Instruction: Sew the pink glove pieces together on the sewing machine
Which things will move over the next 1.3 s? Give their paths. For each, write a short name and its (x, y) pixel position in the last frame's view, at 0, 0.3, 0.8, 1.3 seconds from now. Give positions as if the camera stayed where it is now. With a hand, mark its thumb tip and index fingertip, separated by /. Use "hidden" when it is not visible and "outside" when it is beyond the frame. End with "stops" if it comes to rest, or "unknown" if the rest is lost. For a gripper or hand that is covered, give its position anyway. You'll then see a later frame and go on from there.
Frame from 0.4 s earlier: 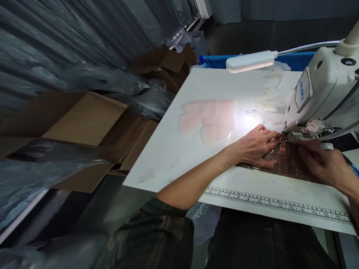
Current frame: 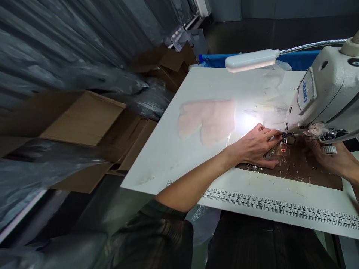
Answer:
left hand: (278, 164)/(280, 140) (279, 164)/(281, 138) (277, 144)/(279, 121) (282, 81)/(275, 92)
right hand: (305, 142)/(304, 150) (298, 146)/(297, 144) (300, 148)/(295, 141) (300, 147)/(294, 140)

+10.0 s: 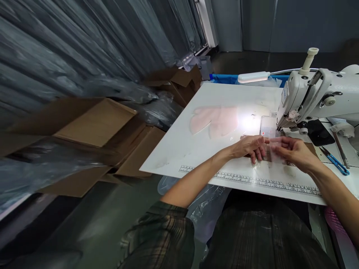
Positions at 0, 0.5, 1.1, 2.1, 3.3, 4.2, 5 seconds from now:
translucent pink glove piece: (273, 149) (266, 145) (265, 145) (265, 146) (266, 146) (265, 147) (269, 147)
left hand: (269, 138)/(271, 144) (261, 147)/(259, 134) (257, 142)/(256, 134) (259, 149)/(257, 132) (258, 145)/(255, 132) (257, 137)/(253, 128) (272, 142)/(275, 135)
right hand: (268, 147)/(267, 143) (279, 153)/(271, 148) (279, 149)/(271, 145) (279, 151)/(270, 146) (285, 147)/(274, 144) (281, 156)/(272, 155) (280, 151)/(272, 147)

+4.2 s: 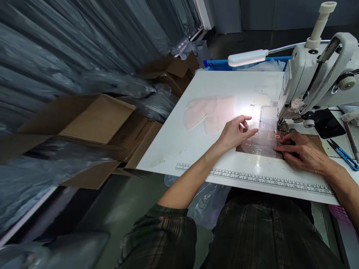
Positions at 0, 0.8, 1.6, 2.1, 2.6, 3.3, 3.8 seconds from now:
left hand: (256, 130)/(252, 120) (272, 136)/(277, 127) (273, 135)/(278, 129) (274, 137)/(273, 130) (275, 137)/(278, 127) (274, 138)/(277, 128) (271, 127)/(263, 127)
right hand: (283, 152)/(273, 150) (282, 146)/(273, 141) (282, 145)/(272, 142) (282, 144)/(272, 141) (283, 145)/(272, 141) (282, 145)/(272, 141) (280, 148)/(272, 145)

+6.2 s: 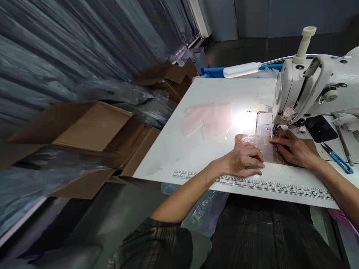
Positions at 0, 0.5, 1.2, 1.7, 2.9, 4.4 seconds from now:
left hand: (263, 172)/(262, 170) (261, 164)/(260, 168) (262, 165)/(259, 170) (261, 165)/(259, 170) (269, 141)/(272, 131) (268, 148)/(271, 140)
right hand: (278, 145)/(267, 142) (281, 145)/(270, 142) (278, 147)/(269, 144) (279, 152)/(269, 151) (278, 149)/(269, 145) (279, 148)/(270, 143)

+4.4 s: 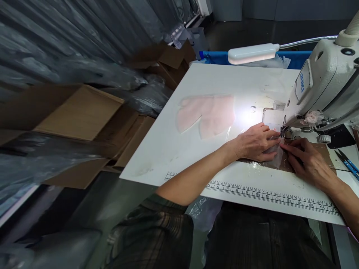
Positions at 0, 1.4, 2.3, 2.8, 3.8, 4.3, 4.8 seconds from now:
translucent pink glove piece: (272, 150) (273, 146) (274, 143) (272, 143) (272, 138) (272, 132) (272, 123)
left hand: (276, 152)/(279, 143) (274, 151)/(275, 153) (277, 149)/(275, 152) (278, 151)/(276, 153) (272, 155)/(276, 148) (273, 153)/(277, 142) (276, 152)/(278, 136)
right hand: (288, 154)/(278, 146) (297, 147)/(287, 142) (293, 150)/(283, 143) (290, 152)/(280, 143) (288, 151)/(279, 142) (288, 150)/(280, 141) (301, 136)/(303, 148)

